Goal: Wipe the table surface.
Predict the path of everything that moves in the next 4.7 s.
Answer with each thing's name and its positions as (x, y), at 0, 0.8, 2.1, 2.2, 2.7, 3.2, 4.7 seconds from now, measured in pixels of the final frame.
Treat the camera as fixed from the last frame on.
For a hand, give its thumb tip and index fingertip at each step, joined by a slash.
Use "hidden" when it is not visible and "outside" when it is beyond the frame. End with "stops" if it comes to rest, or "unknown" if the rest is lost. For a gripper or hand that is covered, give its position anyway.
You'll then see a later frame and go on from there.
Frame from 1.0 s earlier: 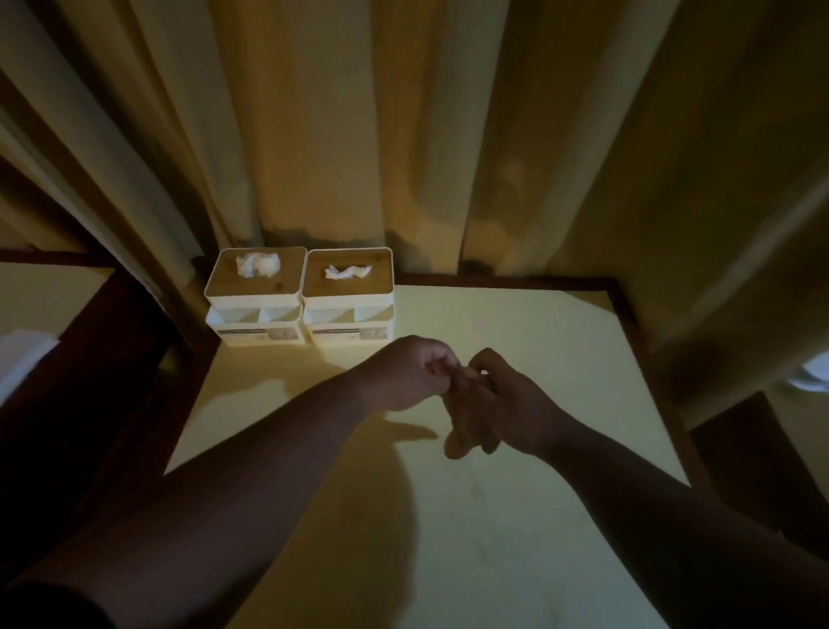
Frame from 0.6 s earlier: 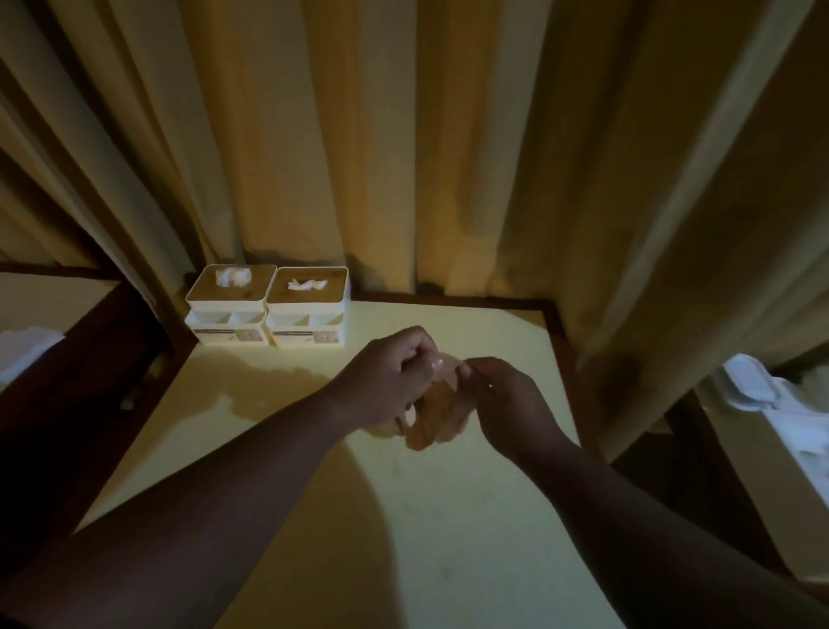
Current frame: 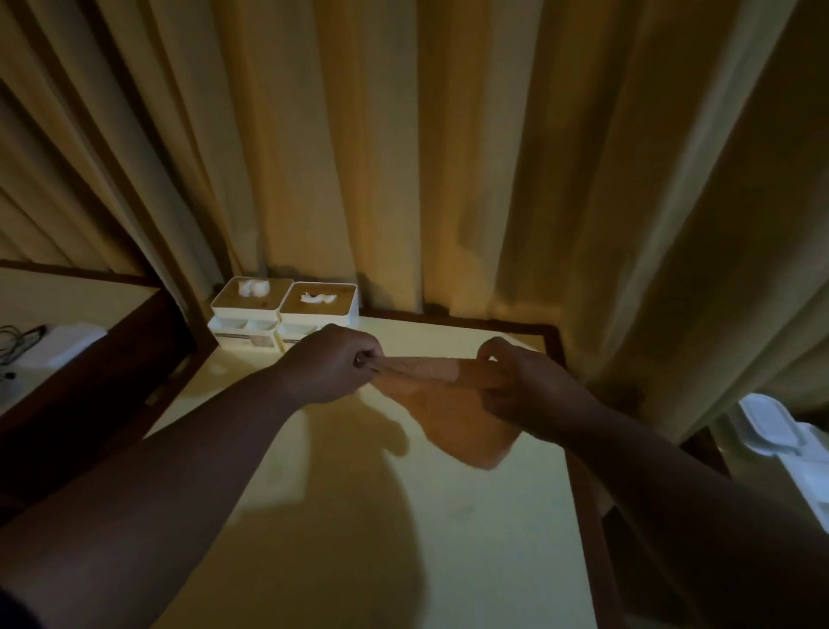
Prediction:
brown cleaning cloth: (453, 405) (321, 405) (439, 401) (466, 416) (422, 458) (283, 447) (414, 569)
left hand: (370, 370)/(378, 374) (259, 422)/(263, 423) (440, 396)/(434, 368) (466, 407)/(461, 376) (417, 453)/(420, 420) (271, 451)/(271, 433) (405, 589)/(400, 533)
right hand: (479, 389)/(474, 361) (358, 423)/(359, 416) (440, 401)/(455, 386) (467, 417)/(484, 401) (420, 459)/(446, 438) (275, 452)/(296, 418) (409, 589)/(436, 552)

